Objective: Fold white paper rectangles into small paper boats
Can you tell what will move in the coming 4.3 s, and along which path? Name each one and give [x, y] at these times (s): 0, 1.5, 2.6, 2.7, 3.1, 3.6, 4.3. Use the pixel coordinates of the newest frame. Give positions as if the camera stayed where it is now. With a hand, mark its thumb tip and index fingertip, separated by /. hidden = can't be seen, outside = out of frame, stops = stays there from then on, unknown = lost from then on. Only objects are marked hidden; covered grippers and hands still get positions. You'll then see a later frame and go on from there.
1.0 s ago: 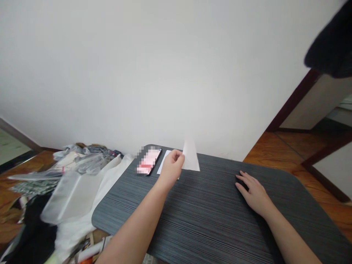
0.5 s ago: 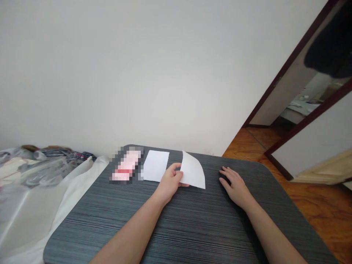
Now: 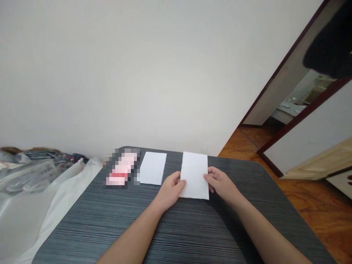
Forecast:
white paper sheet: [195, 175] [193, 187] [196, 182] [196, 182] [197, 181] [197, 182] [197, 186]
left hand: [187, 181]/[189, 180] [186, 178]/[185, 174] [189, 179]/[190, 179] [188, 178]/[190, 178] [188, 180]/[190, 180] [188, 180]/[190, 181] [189, 182]/[190, 186]
right hand: [204, 175]/[203, 176] [202, 185]/[199, 173] [203, 181]/[202, 174] stops

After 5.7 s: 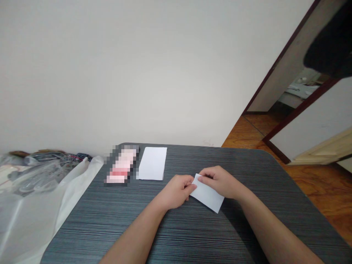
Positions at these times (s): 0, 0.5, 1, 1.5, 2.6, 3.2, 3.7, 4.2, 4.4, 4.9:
white paper sheet: [207, 194] [208, 196] [206, 194] [204, 189] [198, 176] [196, 175] [194, 173] [193, 173] [194, 171] [196, 173]
left hand: [196, 186]/[191, 193] [195, 187]/[190, 194] [194, 185]/[191, 193] [194, 182]/[194, 187] [190, 171]/[188, 182] [188, 170]/[187, 181] [186, 168]/[186, 179] [185, 167]/[184, 179] [186, 168]/[186, 176] [190, 173]/[188, 182]
right hand: [200, 178]/[200, 185] [200, 178]/[198, 184] [201, 177]/[201, 184] [204, 178]/[205, 185] [205, 172]/[209, 184] [205, 174]/[207, 186] [205, 176]/[207, 190] [205, 179]/[207, 191] [205, 176]/[207, 189] [204, 176]/[208, 188]

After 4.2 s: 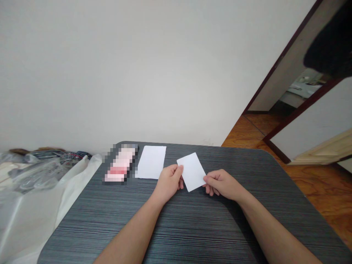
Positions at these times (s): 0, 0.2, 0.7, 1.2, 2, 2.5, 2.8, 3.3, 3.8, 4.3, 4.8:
white paper sheet: [192, 172] [192, 170] [194, 172] [196, 176] [196, 178] [198, 180] [198, 181] [192, 171] [195, 175] [195, 177] [196, 179]
left hand: [183, 166]/[183, 178] [185, 167]/[185, 175] [188, 172]/[186, 181] [190, 174]/[188, 182] [191, 175]/[188, 183] [192, 177]/[188, 186] [192, 177]/[189, 186] [187, 170]/[185, 178] [189, 173]/[188, 180] [190, 173]/[188, 181] [185, 169]/[191, 170]
right hand: [203, 178]/[206, 190] [203, 175]/[206, 189] [203, 175]/[206, 187] [204, 173]/[211, 187] [203, 175]/[208, 185] [206, 169]/[210, 181] [208, 167]/[209, 177] [202, 178]/[204, 190] [205, 175]/[207, 183] [204, 175]/[203, 179] [206, 176]/[200, 174]

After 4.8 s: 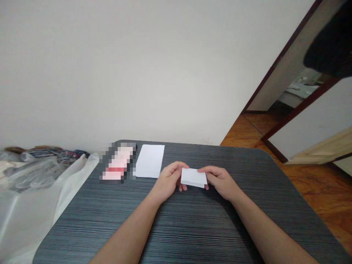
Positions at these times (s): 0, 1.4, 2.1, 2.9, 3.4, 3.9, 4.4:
left hand: [183, 167]/[189, 169] [190, 174]/[189, 168] [189, 174]/[189, 177] [189, 173]/[191, 178] [190, 174]/[192, 181] stops
right hand: [204, 174]/[198, 173] [199, 177]/[196, 178] [198, 177]/[198, 183] [198, 178]/[198, 186] [198, 177]/[196, 182] [199, 177]/[199, 183] [199, 176]/[199, 183]

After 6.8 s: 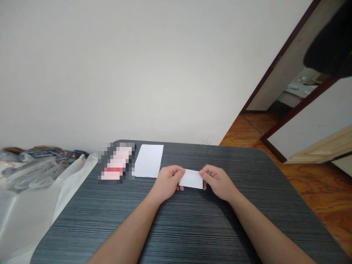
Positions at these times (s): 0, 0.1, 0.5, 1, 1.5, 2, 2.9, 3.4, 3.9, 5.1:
left hand: [186, 169]/[187, 178] [185, 169]/[188, 177] [187, 169]/[189, 178] [188, 174]/[189, 185] [190, 175]/[192, 180] [189, 173]/[190, 176] [187, 169]/[188, 176] [190, 173]/[192, 181] [192, 178]/[195, 179] [190, 177]/[194, 179]
right hand: [201, 173]/[203, 181] [201, 173]/[203, 180] [200, 174]/[202, 182] [198, 176]/[199, 183] [197, 178]/[197, 184] [199, 175]/[201, 183] [199, 179]/[194, 170] [199, 175]/[197, 178] stops

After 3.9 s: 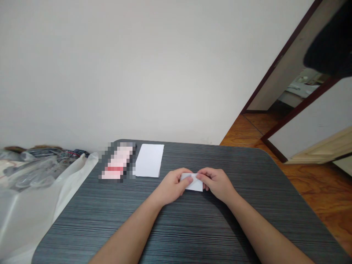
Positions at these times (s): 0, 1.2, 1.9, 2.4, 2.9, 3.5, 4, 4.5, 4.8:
left hand: [192, 178]/[195, 179] [190, 177]/[194, 180] [190, 177]/[193, 179] [191, 177]/[194, 179] [192, 178]/[194, 181] [190, 177]/[194, 180] [194, 180]/[193, 176] [192, 179]/[191, 173] [192, 179]/[191, 172]

